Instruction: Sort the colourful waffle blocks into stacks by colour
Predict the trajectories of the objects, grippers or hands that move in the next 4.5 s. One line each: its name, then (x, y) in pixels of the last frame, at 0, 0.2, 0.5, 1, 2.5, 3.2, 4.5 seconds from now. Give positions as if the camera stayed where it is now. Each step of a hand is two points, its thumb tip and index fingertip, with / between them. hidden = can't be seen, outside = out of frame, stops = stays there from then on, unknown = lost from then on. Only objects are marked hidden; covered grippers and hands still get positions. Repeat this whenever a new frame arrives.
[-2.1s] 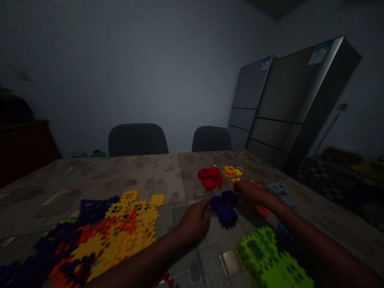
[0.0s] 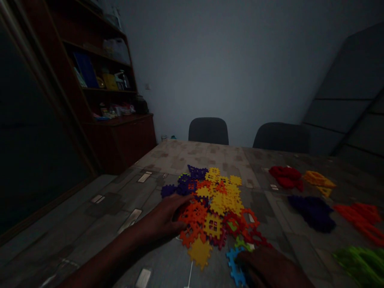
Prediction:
orange square waffle block: (193, 216) (192, 216) (199, 244) (215, 287) outside stops
orange square waffle block: (191, 233) (191, 233) (191, 233) (191, 233) (191, 233) (191, 233) (189, 243)
light blue waffle block: (238, 265) (238, 265) (237, 260) (236, 251) (237, 249) (236, 244) (236, 244)
left hand: (184, 225)/(194, 197) (187, 226)/(196, 195) (201, 261)/(214, 219) (211, 266)/(219, 248) outside/(221, 270) outside/(222, 264) (191, 253)/(196, 218)

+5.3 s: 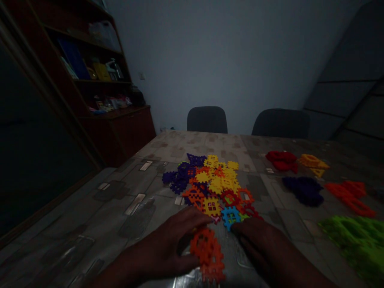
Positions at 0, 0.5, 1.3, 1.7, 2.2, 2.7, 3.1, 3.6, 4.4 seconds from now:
orange square waffle block: (212, 268) (213, 267) (165, 207) (165, 208) (154, 207) stops
orange square waffle block: (205, 245) (211, 258) (165, 203) (166, 204) (154, 204) stops
orange triangular waffle block: (194, 196) (194, 196) (190, 195) (187, 197) (168, 219) (168, 225) (168, 225) (168, 225) (164, 232)
orange triangular waffle block: hidden hidden hidden hidden (175, 221) (181, 233) (181, 238) (177, 247) (167, 225)
left hand: (200, 259)/(213, 221) (214, 286)/(220, 236) (164, 209)/(172, 187) (162, 212)/(173, 188) (149, 212)/(162, 185) (150, 214)/(162, 186) stops
right hand: (243, 238)/(232, 242) (242, 237)/(233, 243) (199, 195)/(197, 195) (192, 211)/(190, 194) (179, 226)/(170, 213) (186, 245)/(188, 230) (190, 250)/(187, 235) (184, 250)/(179, 239) (176, 231)/(168, 223)

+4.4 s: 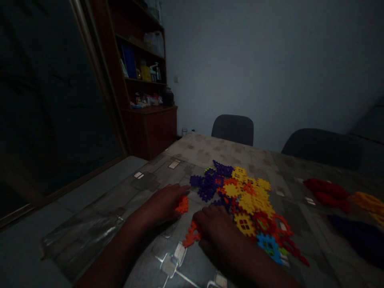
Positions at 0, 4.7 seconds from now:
orange square waffle block: (182, 208) (333, 223)
orange square waffle block: (182, 204) (331, 216)
left hand: (175, 214)/(189, 189) (328, 224)/(338, 201)
right hand: (204, 240)/(195, 228) outside

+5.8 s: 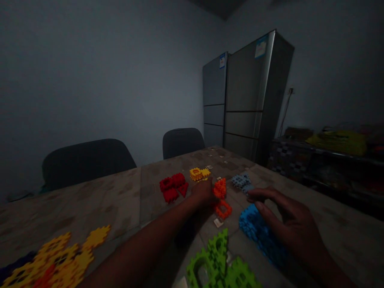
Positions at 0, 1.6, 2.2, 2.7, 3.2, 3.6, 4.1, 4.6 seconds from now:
right hand: (257, 201)/(249, 197) (208, 189)/(207, 178) (220, 186)/(223, 181) (218, 185)/(215, 178) unknown

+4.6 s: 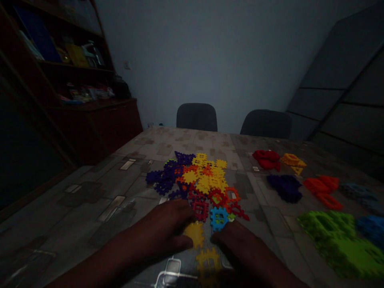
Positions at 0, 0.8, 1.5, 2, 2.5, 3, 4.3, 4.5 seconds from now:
yellow window waffle block: (209, 263) (209, 263) (209, 263) (209, 263) (209, 263) (209, 263) (222, 253) (222, 254)
solid yellow waffle block: (194, 234) (194, 239) (193, 243) stops
yellow window waffle block: hidden hidden (218, 182) (218, 182) (220, 181) (195, 226) (207, 242) (222, 254)
light blue waffle block: (219, 218) (219, 218) (219, 218) (216, 216) (223, 214) (228, 210) stops
right hand: (219, 266)/(210, 245) (228, 268)/(213, 238) (234, 230)/(221, 220) (230, 230)/(214, 215) (236, 226)/(222, 213) (234, 222)/(224, 217) (237, 252)/(222, 215) unknown

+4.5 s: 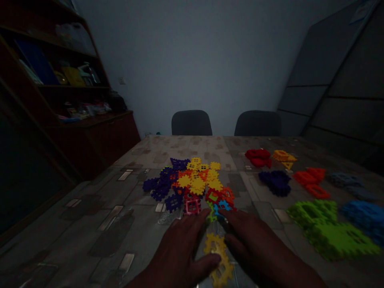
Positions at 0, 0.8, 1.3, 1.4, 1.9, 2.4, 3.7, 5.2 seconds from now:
yellow window waffle block: (215, 250) (216, 248) (211, 243) (211, 242) (219, 249) stops
solid yellow waffle block: (197, 186) (197, 186) (197, 186) (197, 186) (197, 186) (200, 183) (186, 240) (184, 240)
left hand: (212, 260)/(208, 212) (183, 234)/(189, 214) (177, 258)/(195, 216) (175, 258)/(195, 216) (182, 214)/(187, 197) (204, 188)/(199, 175) (181, 259)/(196, 212) (182, 262)/(191, 217)

